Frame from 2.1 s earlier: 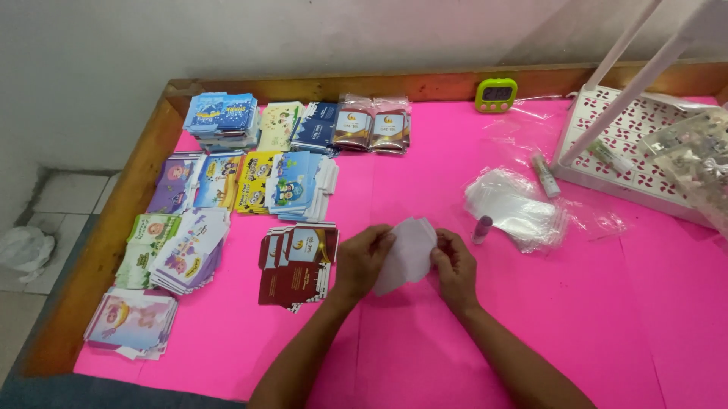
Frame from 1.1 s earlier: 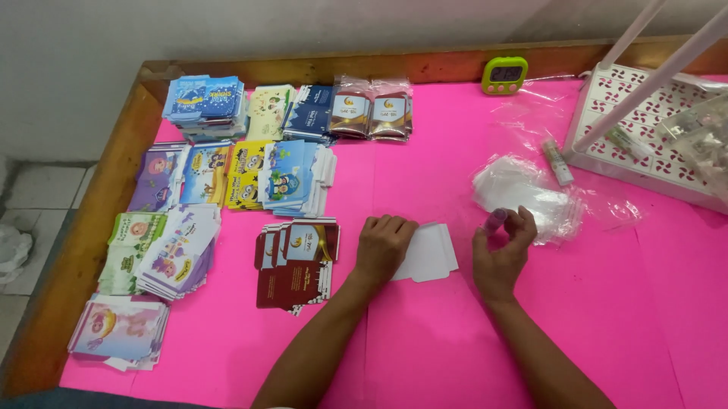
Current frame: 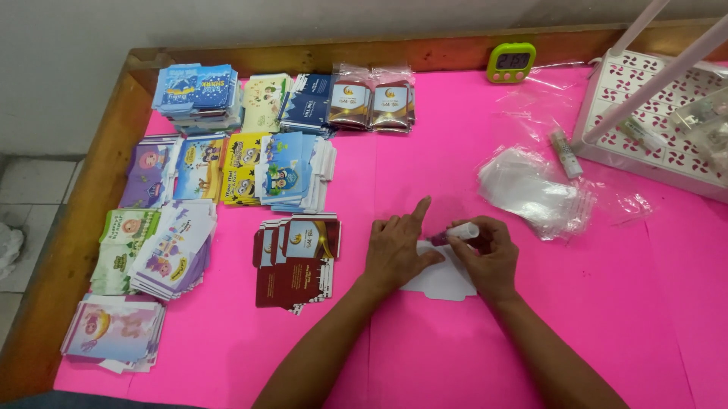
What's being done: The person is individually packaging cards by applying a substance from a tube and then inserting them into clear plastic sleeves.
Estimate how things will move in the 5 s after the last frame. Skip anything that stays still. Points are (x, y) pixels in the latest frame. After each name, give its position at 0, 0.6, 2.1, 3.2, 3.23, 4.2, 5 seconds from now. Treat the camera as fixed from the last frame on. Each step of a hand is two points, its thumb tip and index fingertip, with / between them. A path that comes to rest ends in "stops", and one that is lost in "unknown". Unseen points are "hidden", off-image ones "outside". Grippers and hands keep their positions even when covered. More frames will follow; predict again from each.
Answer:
purple and white glue stick: (455, 234) (437, 228) (473, 225) (485, 267) (485, 267) (488, 213) (485, 221)
left hand: (440, 254)/(427, 198) (440, 256)/(429, 197) (435, 245)/(428, 226) (436, 245)/(428, 226) (436, 245)/(429, 227) (435, 241)/(436, 240) (435, 245)/(445, 235)
right hand: (449, 240)/(473, 222) (436, 237)/(438, 217) (465, 231)/(478, 210) (465, 270)/(478, 267) (465, 270)/(479, 268) (475, 220)/(501, 191) (487, 240)/(501, 212)

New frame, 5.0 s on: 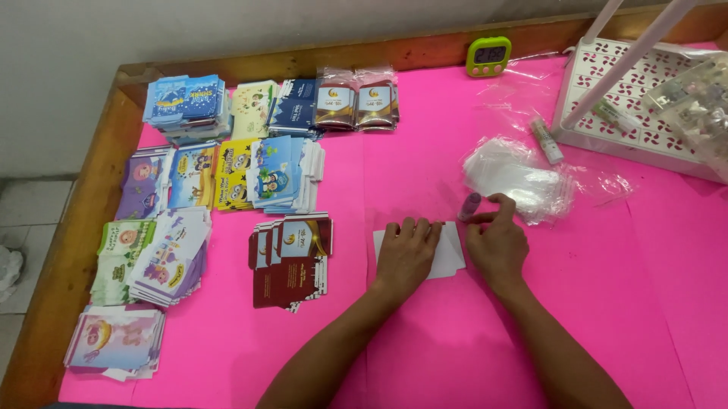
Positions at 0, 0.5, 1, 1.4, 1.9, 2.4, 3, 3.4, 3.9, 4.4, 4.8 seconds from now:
maroon printed card envelope with white inside: (432, 251) (424, 243) (424, 244) (421, 247) (423, 248) (424, 247) (424, 248) (423, 247) (413, 248) (405, 250) (404, 249)
purple and white glue stick: (469, 207) (456, 191) stops
left hand: (427, 236)/(435, 226) (418, 230)/(425, 220) (415, 230)/(427, 220) (414, 226)/(426, 218) (415, 230)/(427, 219) (416, 228)/(425, 221) (414, 234)/(417, 233) (409, 232)/(417, 228) (399, 237)/(407, 230) (394, 244)/(390, 217) (396, 245)/(386, 228)
right hand: (477, 229)/(489, 201) (465, 240)/(472, 214) (450, 239)/(460, 218) (439, 243)/(441, 219) (436, 240)/(440, 236) (442, 238)/(434, 235) (438, 247)/(428, 230) (441, 252)/(424, 222) (421, 255)/(418, 221) (409, 255)/(409, 222) (408, 255)/(404, 228)

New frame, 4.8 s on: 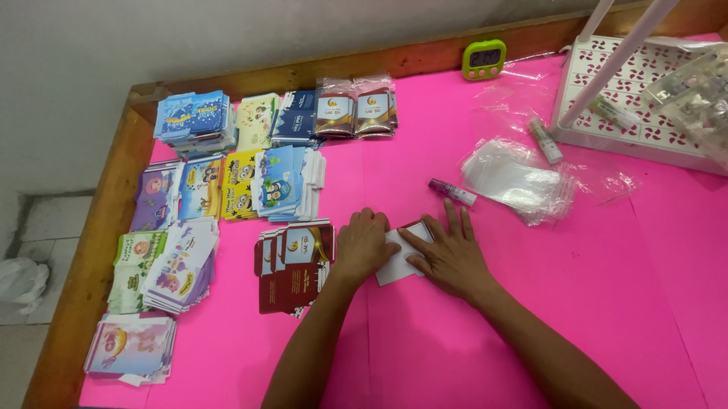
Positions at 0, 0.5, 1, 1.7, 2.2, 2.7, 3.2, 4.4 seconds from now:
maroon printed card envelope with white inside: (403, 252) (401, 253) (402, 250) (421, 245) (420, 246) (418, 244) (420, 244) (426, 248)
left hand: (394, 248)/(384, 231) (381, 246)/(381, 222) (377, 229)/(380, 187) (408, 241)/(411, 191) (409, 252)/(420, 201) (407, 249)/(413, 195) (411, 271)/(417, 213) (418, 231)/(393, 188)
right hand: (406, 257)/(403, 231) (407, 258)/(403, 230) (409, 257)/(405, 227) (440, 238)/(442, 198) (425, 244)/(421, 229) (427, 243)/(423, 228) (426, 242)/(427, 211) (431, 239)/(438, 206)

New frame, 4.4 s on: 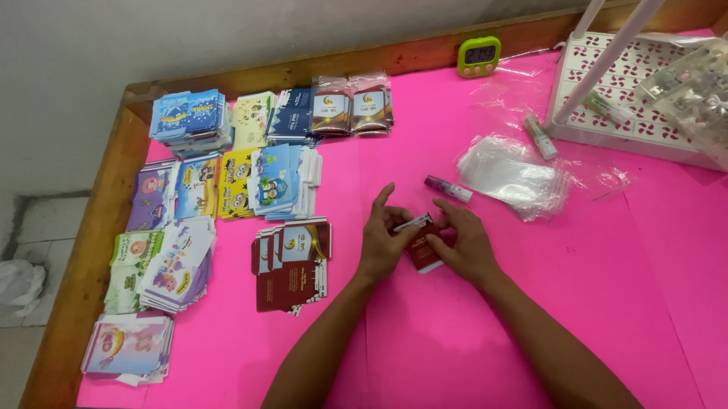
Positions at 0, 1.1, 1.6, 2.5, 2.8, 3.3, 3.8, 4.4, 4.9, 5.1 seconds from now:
maroon printed card envelope with white inside: (423, 244) (429, 228) (421, 217) (402, 207) (402, 205) (413, 213) (420, 229) (402, 207) (400, 230) (400, 233)
clear plastic sleeve: hidden (511, 180) (447, 207) (429, 204) (429, 203) (436, 266) (441, 258) (447, 253) (444, 267) (446, 272)
left hand: (415, 228)/(391, 186) (417, 225)/(427, 215) (415, 218)/(419, 210) (390, 209)/(399, 205) (388, 208)/(396, 200) (398, 209)/(412, 206) (417, 224)/(418, 227) (390, 210)/(373, 181) (396, 217)/(404, 205) (397, 218)/(407, 207)
right hand: (428, 236)/(435, 203) (511, 190)/(510, 188) (452, 206)/(454, 214) (457, 212)/(472, 188) (452, 218)/(469, 186) (456, 233)/(448, 230) (433, 234)/(438, 209) (438, 238)/(438, 214) (430, 252)/(428, 222) (424, 262)/(420, 230)

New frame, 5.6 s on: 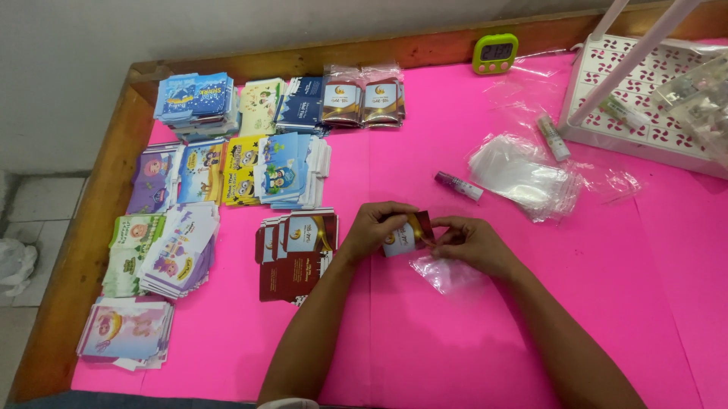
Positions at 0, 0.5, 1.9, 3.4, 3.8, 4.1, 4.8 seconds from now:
maroon printed card envelope with white inside: (406, 233) (406, 237) (407, 240) (413, 248) (430, 228) (432, 229) (447, 253)
clear plastic sleeve: (449, 269) (454, 271) (452, 269) (448, 271) (446, 256) (453, 260) (448, 253)
left hand: (404, 220)/(416, 209) (406, 224)/(418, 215) (414, 237)/(420, 218) (423, 230)/(426, 203) (415, 215)/(421, 195) (414, 215)/(416, 196) (426, 236)/(429, 221)
right hand: (432, 258)/(426, 225) (435, 256)/(429, 225) (440, 253)/(433, 228) (436, 243)/(434, 232) (442, 228)/(446, 207) (439, 253)/(431, 212) (438, 239)/(439, 216)

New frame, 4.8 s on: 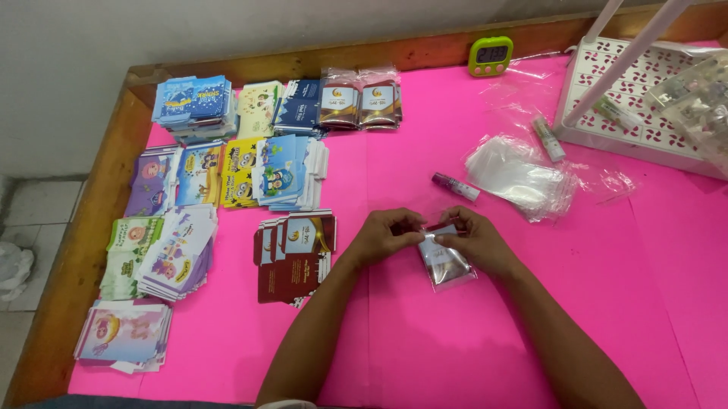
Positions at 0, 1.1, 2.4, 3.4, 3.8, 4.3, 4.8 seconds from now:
maroon printed card envelope with white inside: (444, 254) (432, 254) (426, 237) (395, 125) (376, 102) (384, 99) (384, 102)
clear plastic sleeve: (445, 254) (432, 250) (425, 232) (395, 122) (378, 97) (385, 94) (386, 97)
left hand: (423, 237)/(425, 223) (420, 235)/(426, 225) (414, 222)/(414, 194) (382, 143)/(373, 116) (360, 107)/(362, 107) (395, 121)/(386, 128) (348, 225)/(333, 215)
right hand: (435, 241)/(436, 218) (430, 246)/(429, 237) (439, 237)/(435, 230) (485, 205)/(490, 194) (479, 210)/(488, 196) (481, 207)/(483, 193) (478, 217)/(476, 193)

